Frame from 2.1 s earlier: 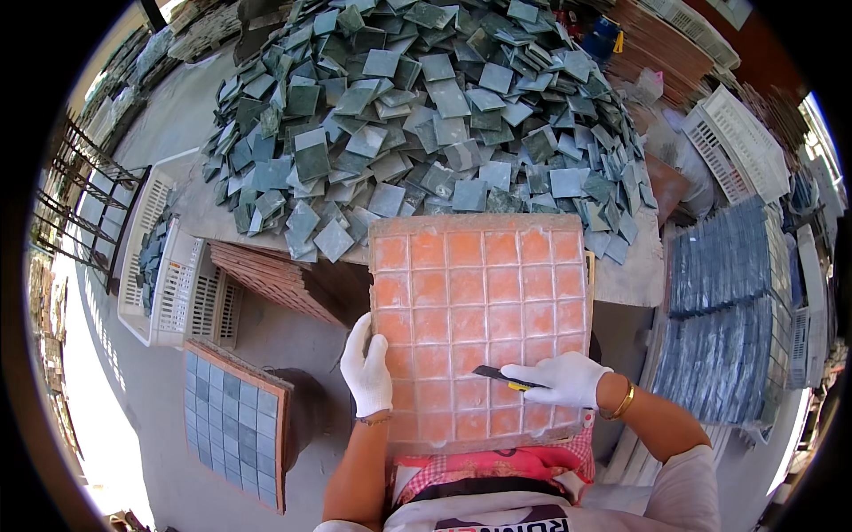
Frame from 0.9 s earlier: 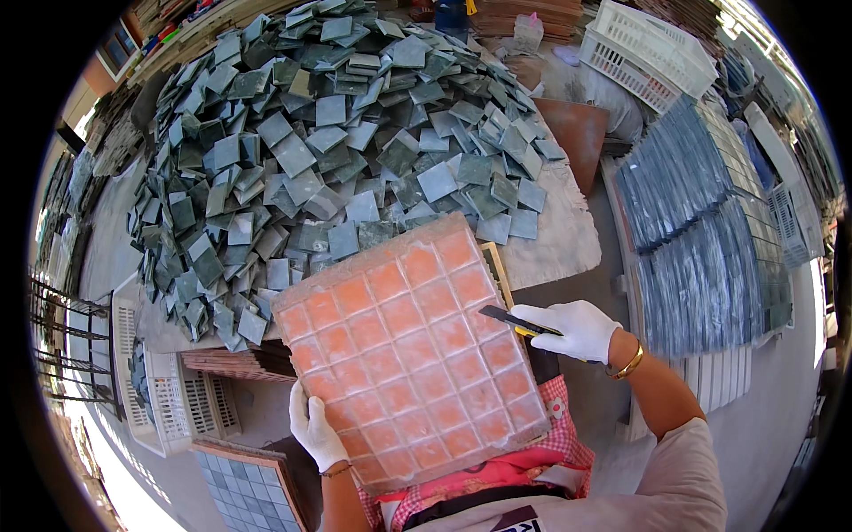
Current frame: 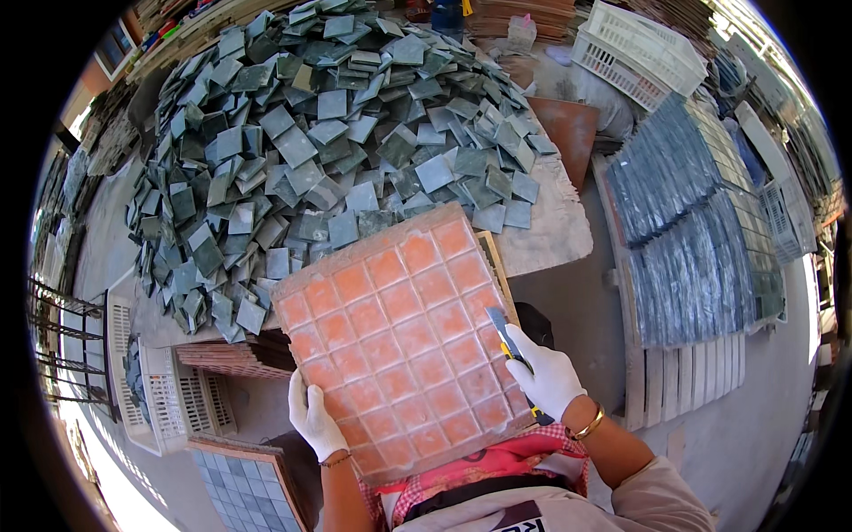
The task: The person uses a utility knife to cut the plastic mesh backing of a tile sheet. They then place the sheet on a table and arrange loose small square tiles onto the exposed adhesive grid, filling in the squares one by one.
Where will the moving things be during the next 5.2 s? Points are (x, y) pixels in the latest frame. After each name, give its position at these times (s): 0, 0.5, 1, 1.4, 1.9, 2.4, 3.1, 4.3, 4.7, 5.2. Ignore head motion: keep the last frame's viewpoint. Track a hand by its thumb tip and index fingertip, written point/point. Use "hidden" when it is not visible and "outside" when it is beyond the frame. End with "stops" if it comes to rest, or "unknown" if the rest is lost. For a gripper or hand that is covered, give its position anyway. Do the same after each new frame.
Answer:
yellow and black utility knife: (513, 352) (493, 366) (532, 355) (531, 377) (520, 379) (516, 400) (511, 365) (528, 396) stops
right hand: (510, 363)/(512, 323) (489, 376)/(496, 336) (529, 369)/(532, 326) (528, 392)/(532, 351) (514, 396)/(519, 356) (516, 419)/(521, 374) (527, 378)/(502, 358) (547, 406)/(519, 391) (550, 405)/(525, 388) (546, 403)/(517, 390)

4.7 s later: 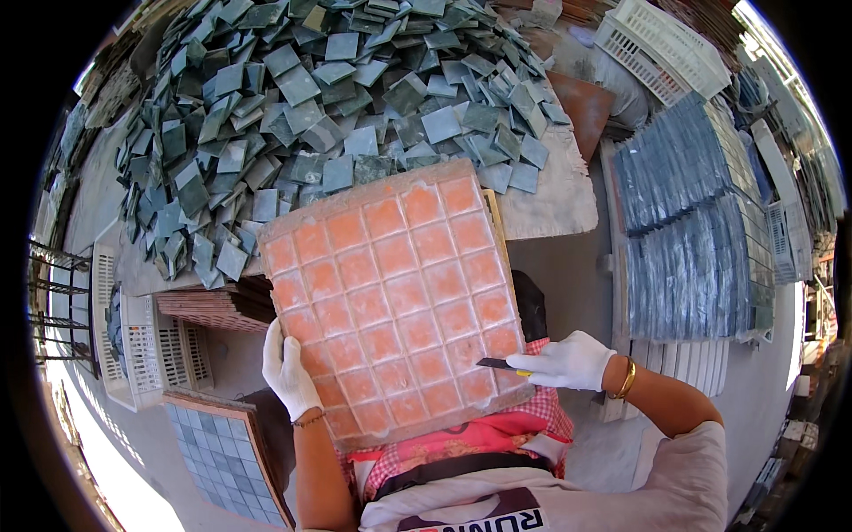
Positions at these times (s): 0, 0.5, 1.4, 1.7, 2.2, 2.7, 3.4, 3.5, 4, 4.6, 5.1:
yellow and black utility knife: (515, 366) (510, 366) (520, 366) (529, 388) (532, 395) (497, 356) (447, 321) (423, 312) (382, 328) (339, 239) (341, 289)
right hand: (536, 381)/(513, 360) (533, 379)/(504, 362) (544, 375)/(516, 362) (550, 394)/(522, 380) (552, 403)/(524, 385) (517, 371)/(494, 345) (463, 339)/(437, 305) (442, 330)/(415, 297) (393, 348)/(373, 313) (349, 251)/(330, 223) (349, 306)/(332, 280)

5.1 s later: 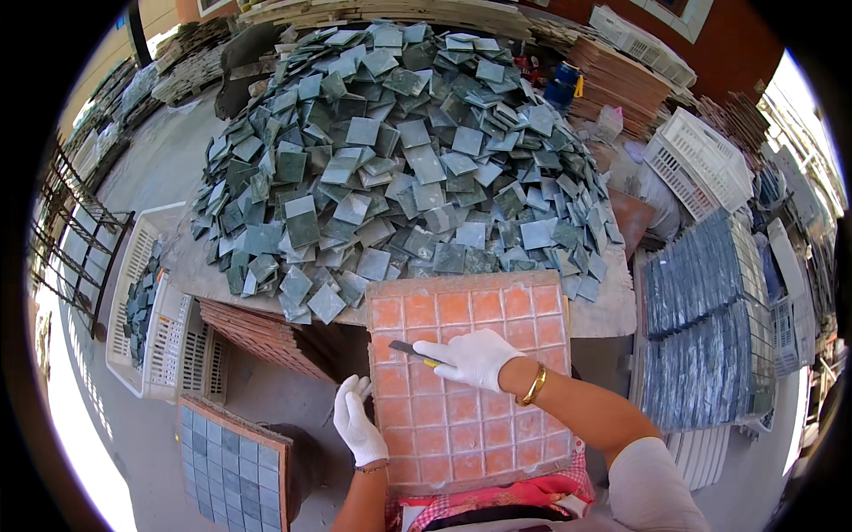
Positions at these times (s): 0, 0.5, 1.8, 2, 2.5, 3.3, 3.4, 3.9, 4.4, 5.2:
yellow and black utility knife: (427, 355) (551, 301) (549, 307) (549, 324) (527, 305) (525, 315) (520, 303) (527, 299) (527, 334) (531, 362)
right hand: (434, 371)/(418, 345) (557, 314)/(542, 286) (557, 320)/(538, 294) (556, 336)/(537, 310) (537, 321)/(518, 297) (534, 328)/(515, 302) (531, 317)/(513, 291) (535, 314)/(517, 285) (537, 350)/(517, 324) (540, 377)/(522, 353)

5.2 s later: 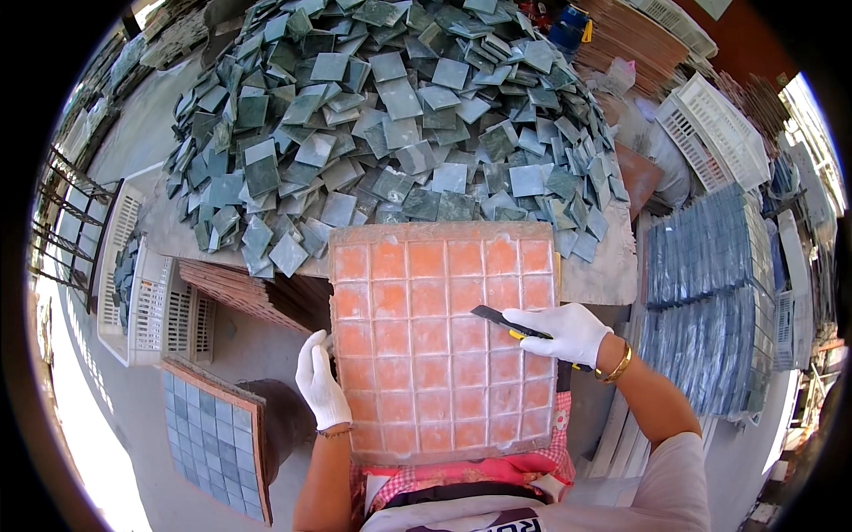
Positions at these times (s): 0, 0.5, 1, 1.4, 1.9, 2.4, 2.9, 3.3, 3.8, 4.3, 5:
yellow and black utility knife: (515, 327) (520, 341) (515, 347) (513, 334) (516, 327) (514, 344) (513, 353) (514, 370) (517, 390) (513, 403) (515, 412)
left hand: (316, 348)/(322, 333) (315, 348)/(321, 333) (313, 347)/(319, 332) (314, 348)/(320, 333) (314, 346)/(321, 331) (314, 347)/(320, 332) (313, 346)/(319, 331) (314, 347)/(320, 332) (315, 345)/(320, 331) (316, 344)/(322, 330) (340, 343)/(330, 327)
right hand: (524, 345)/(506, 315) (531, 359)/(511, 334) (524, 363)/(507, 331) (523, 357)/(506, 325) (526, 342)/(502, 315) (528, 359)/(504, 330) (528, 362)/(505, 337) (528, 378)/(504, 352) (532, 404)/(506, 379) (523, 413)/(501, 386) (522, 432)/(508, 404)

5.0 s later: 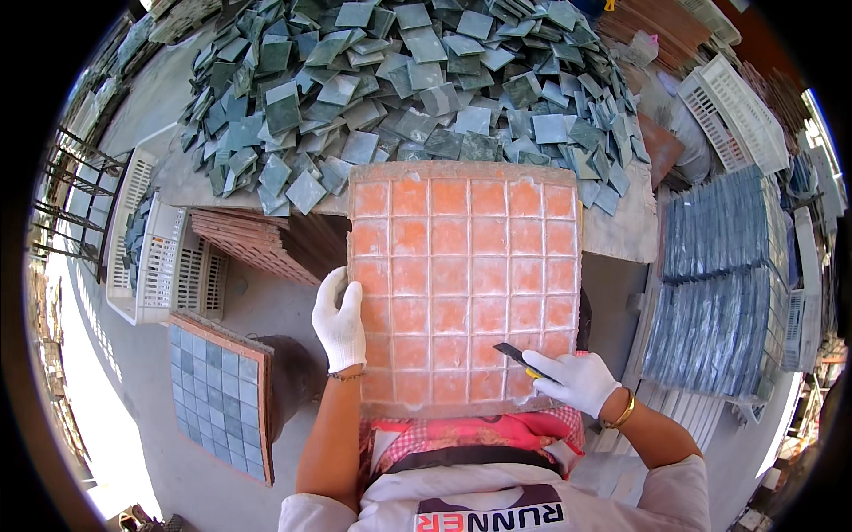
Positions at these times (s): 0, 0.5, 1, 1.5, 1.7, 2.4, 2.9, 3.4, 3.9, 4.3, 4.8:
yellow and black utility knife: (531, 367) (518, 386) (508, 392) (516, 392) (503, 400) (492, 372) (495, 374) (500, 390) (497, 404) (459, 356) (464, 360)
right hand: (537, 389)/(524, 358) (518, 401)/(519, 368) (504, 406)/(508, 370) (508, 406)/(513, 370) (502, 413)/(502, 377) (506, 389)/(488, 355) (507, 390)/(490, 359) (508, 398)/(491, 368) (513, 417)/(493, 386) (476, 370)/(459, 338) (478, 381)/(460, 349)

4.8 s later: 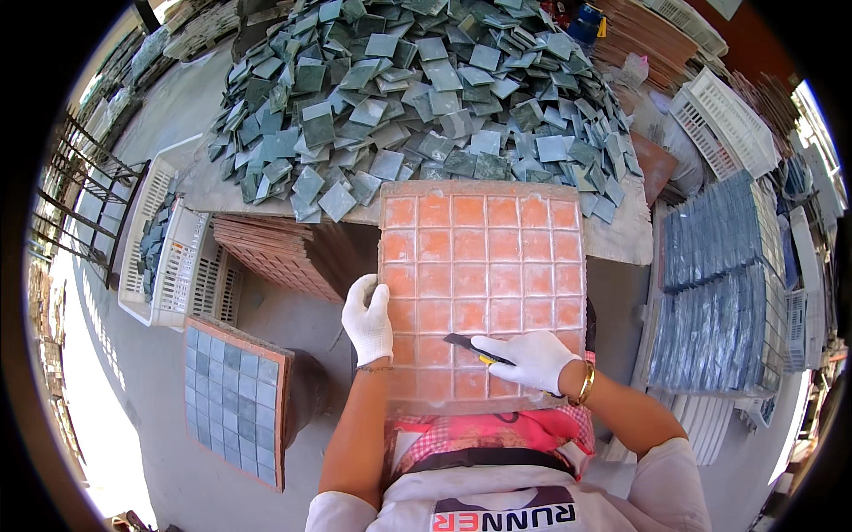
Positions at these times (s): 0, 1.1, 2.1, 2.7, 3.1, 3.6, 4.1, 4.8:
orange square grid mold tray: (483, 294) (489, 295) (484, 293) (608, 275) (752, 322) (659, 354) (590, 368) (659, 373)
yellow and black utility knife: (483, 352) (724, 346) (769, 363) stops
left hand: (382, 287)/(378, 277) (379, 345)/(369, 328) (393, 307)/(373, 315) (464, 320)/(470, 288) (425, 420)/(434, 395) (368, 419)/(355, 391) (369, 435)/(361, 416) (337, 419)/(324, 406)
right hand: (495, 376)/(476, 348) (731, 344)/(739, 324) (564, 322)/(578, 323) (699, 356)/(688, 328) (746, 395)/(756, 379) (566, 401)/(576, 387) (593, 409)/(599, 389) (671, 410)/(678, 393)

